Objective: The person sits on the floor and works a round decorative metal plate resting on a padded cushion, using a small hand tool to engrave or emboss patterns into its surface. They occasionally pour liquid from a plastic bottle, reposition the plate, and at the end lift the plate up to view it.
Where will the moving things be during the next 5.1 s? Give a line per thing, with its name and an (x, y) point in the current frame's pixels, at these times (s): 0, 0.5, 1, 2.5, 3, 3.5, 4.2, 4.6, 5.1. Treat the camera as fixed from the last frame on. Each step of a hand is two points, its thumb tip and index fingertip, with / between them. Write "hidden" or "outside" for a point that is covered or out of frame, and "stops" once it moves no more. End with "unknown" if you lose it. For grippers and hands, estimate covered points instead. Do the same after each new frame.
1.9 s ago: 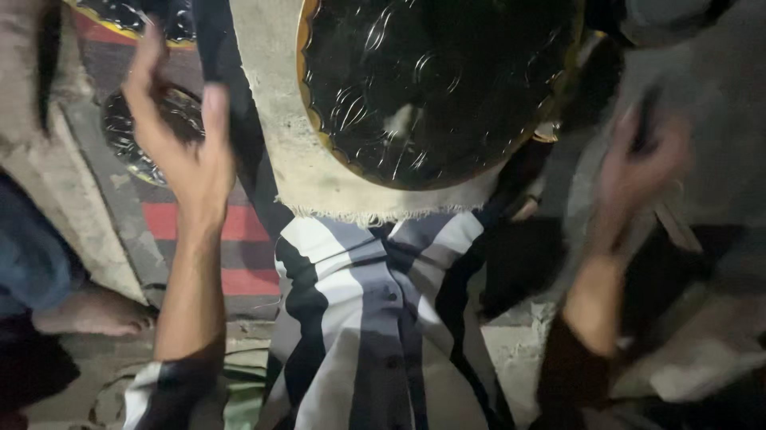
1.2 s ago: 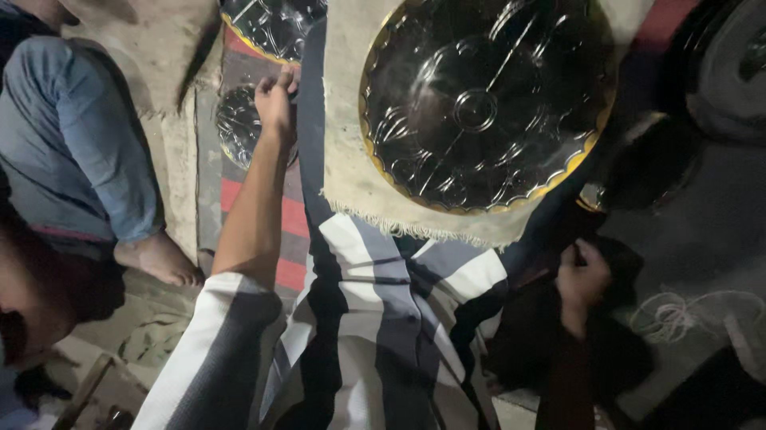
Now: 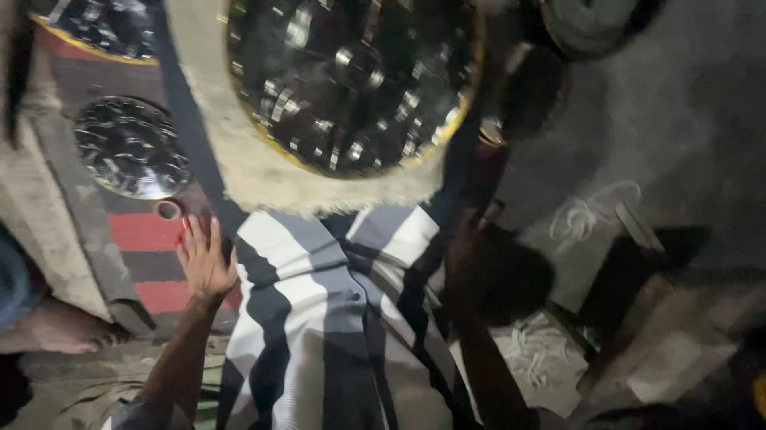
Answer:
large black engraved plate with gold rim: (356, 57) (356, 57) (356, 57) outside outside outside outside outside outside
large black engraved plate with scalloped gold rim: (96, 21) (96, 21) (96, 21) (96, 21) (96, 21) (96, 21) (96, 21) outside outside
left hand: (240, 247)/(215, 202) (251, 257)/(204, 225) (222, 199)/(194, 179) (334, 115)/(302, 48) (393, 301)/(398, 262) (430, 324)/(453, 293) (89, 22)/(47, 4) outside unknown
right hand: (470, 216)/(486, 205) (472, 246)/(485, 228) (481, 230)/(480, 217) (496, 20)/outside outside (503, 58)/(507, 38) outside outside outside

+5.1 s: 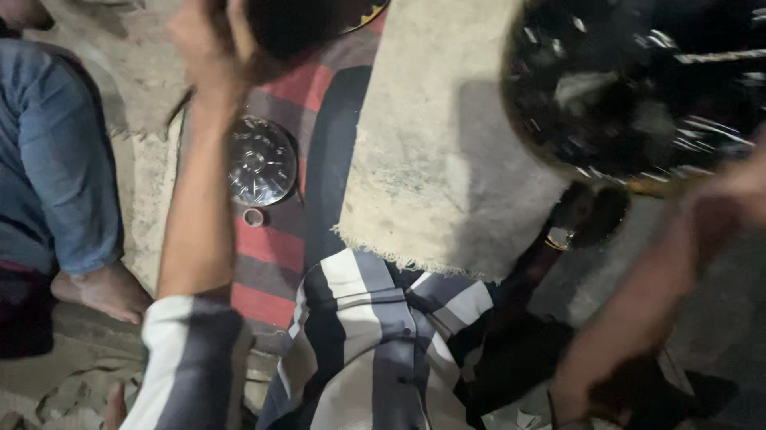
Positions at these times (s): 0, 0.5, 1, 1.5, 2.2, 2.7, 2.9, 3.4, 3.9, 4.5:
large black engraved plate with gold rim: (640, 72) (676, 306) (525, 328) (531, 313) stops
large black engraved plate with scalloped gold rim: (283, 46) (257, 86) (480, 120) (477, 116) (477, 116) (473, 113) (676, 85) outside (688, 137) (687, 134)
grey rectangular sharpening stone: (200, 304) (200, 304) (200, 304) (200, 304) (213, 244) (323, 269) (398, 248) (496, 171) (506, 185) (518, 136)
small wooden-handled engraving tool: hidden hidden hidden hidden hidden hidden hidden (687, 258) (672, 255) (654, 252)
right hand: (741, 127)/(744, 114) (760, 362)/(746, 365) (557, 306)/(559, 315) (555, 300)/(566, 298) (581, 270)/(588, 263) (617, 122)/(606, 131) outside outside (688, 191)/(676, 194) (688, 237)/(690, 231)

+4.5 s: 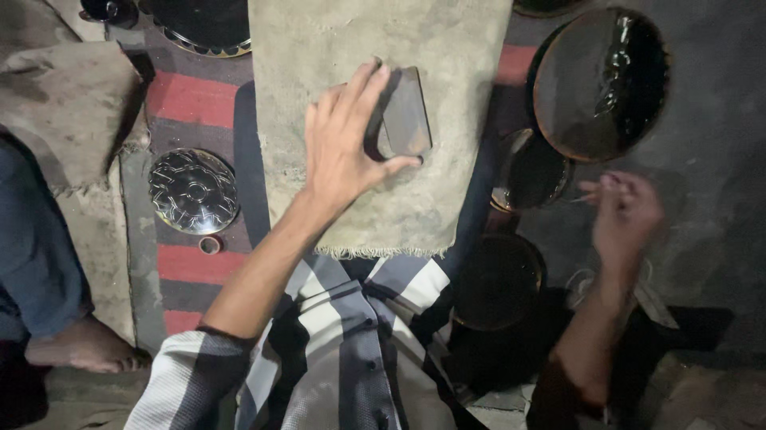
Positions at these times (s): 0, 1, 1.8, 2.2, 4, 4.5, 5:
small wooden-handled engraving tool: (586, 198) (336, 279) (314, 281) (317, 274) (568, 200) hidden hidden
left hand: (415, 170)/(381, 72) (323, 254)/(329, 231) (296, 261)/(291, 237) (296, 262)/(294, 243) unknown
right hand: (611, 177)/(613, 171) (350, 269)/(349, 246) (332, 269)/(329, 254) (322, 277)/(330, 252) (601, 152)/(609, 150) (624, 143)/(627, 151) (546, 94)/(553, 99)

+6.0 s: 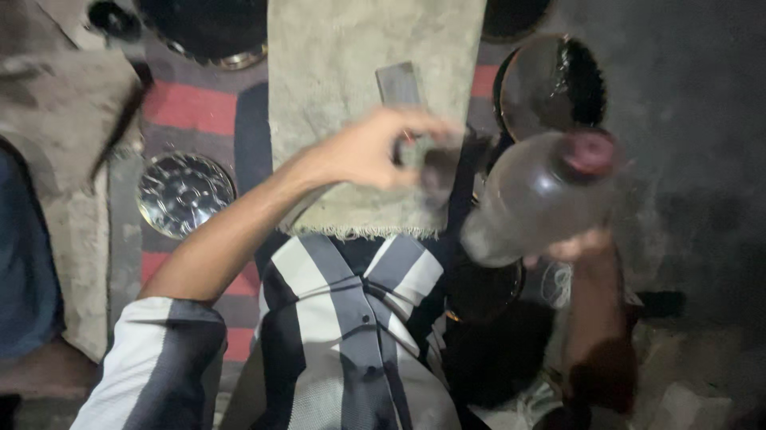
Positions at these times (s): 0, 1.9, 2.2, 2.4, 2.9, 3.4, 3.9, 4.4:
grey rectangular sharpening stone: (401, 93) hidden hidden (422, 102) (421, 90) stops
clear plastic bottle with red cap: (535, 197) (492, 96) (574, 159) (627, 191) (622, 219) (621, 242) (617, 237) (612, 226)
right hand: (515, 224)/(539, 158) (532, 152)/(541, 89) (577, 192)/(614, 150) (636, 214)/(692, 202) (608, 219)/(657, 215) (637, 253)/(707, 271) (627, 242)/(703, 253) (621, 243)/(677, 245)

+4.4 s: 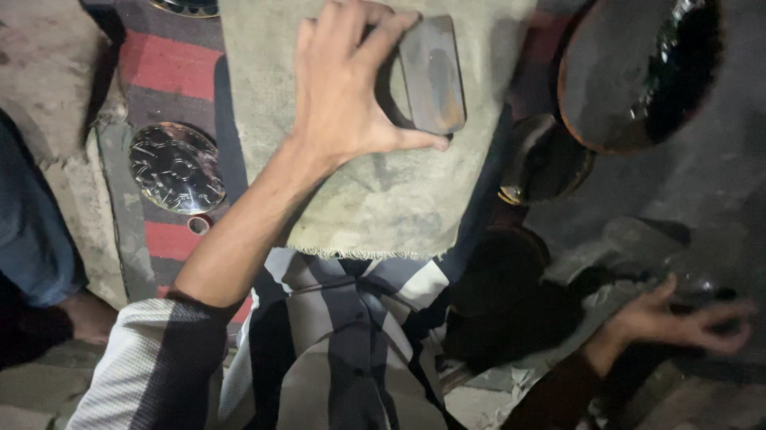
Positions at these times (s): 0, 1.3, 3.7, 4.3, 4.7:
beige cloth-covered work cushion: (371, 131) (371, 131) (380, 93) (385, 88) (382, 81)
small wooden-handled engraving tool: hidden hidden hidden (498, 209) (496, 233)
right hand: (675, 270)/(752, 294) (436, 214)/(445, 107) (533, 112)/(534, 90) (493, 169)/(493, 181) (489, 191)/(491, 202)

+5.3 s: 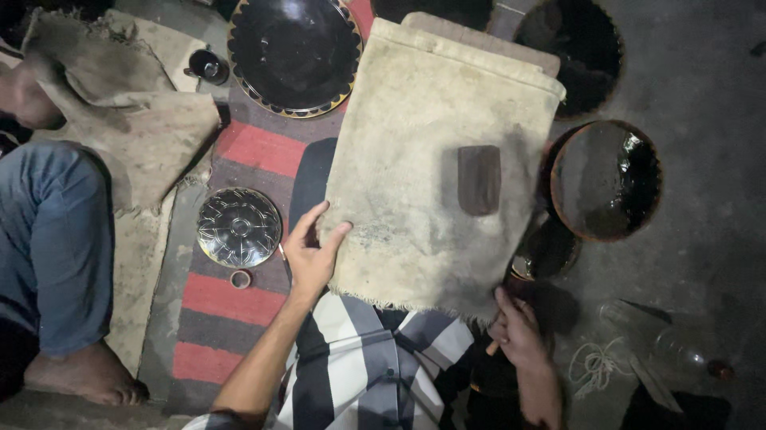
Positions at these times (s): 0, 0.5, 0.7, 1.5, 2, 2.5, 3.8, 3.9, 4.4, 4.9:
small wooden-handled engraving tool: (497, 339) (526, 339) (513, 317) (506, 337) (502, 330) (512, 255) (514, 227) (513, 213) (516, 198) (513, 192)
left hand: (347, 227)/(329, 203) (358, 249)/(342, 247) (445, 275)/(440, 253) (517, 311)/(519, 295) (498, 295)/(501, 286) (490, 227)/(482, 173) (463, 222)/(473, 142) stops
right hand: (499, 293)/(500, 304) (527, 311)/(527, 294) (517, 302)/(524, 287) (505, 325)/(511, 305) (492, 322)/(497, 296) (515, 267)/(514, 246) (515, 240)/(510, 223) (519, 231)/(513, 214) (523, 223)/(516, 203) (520, 218)/(515, 200)

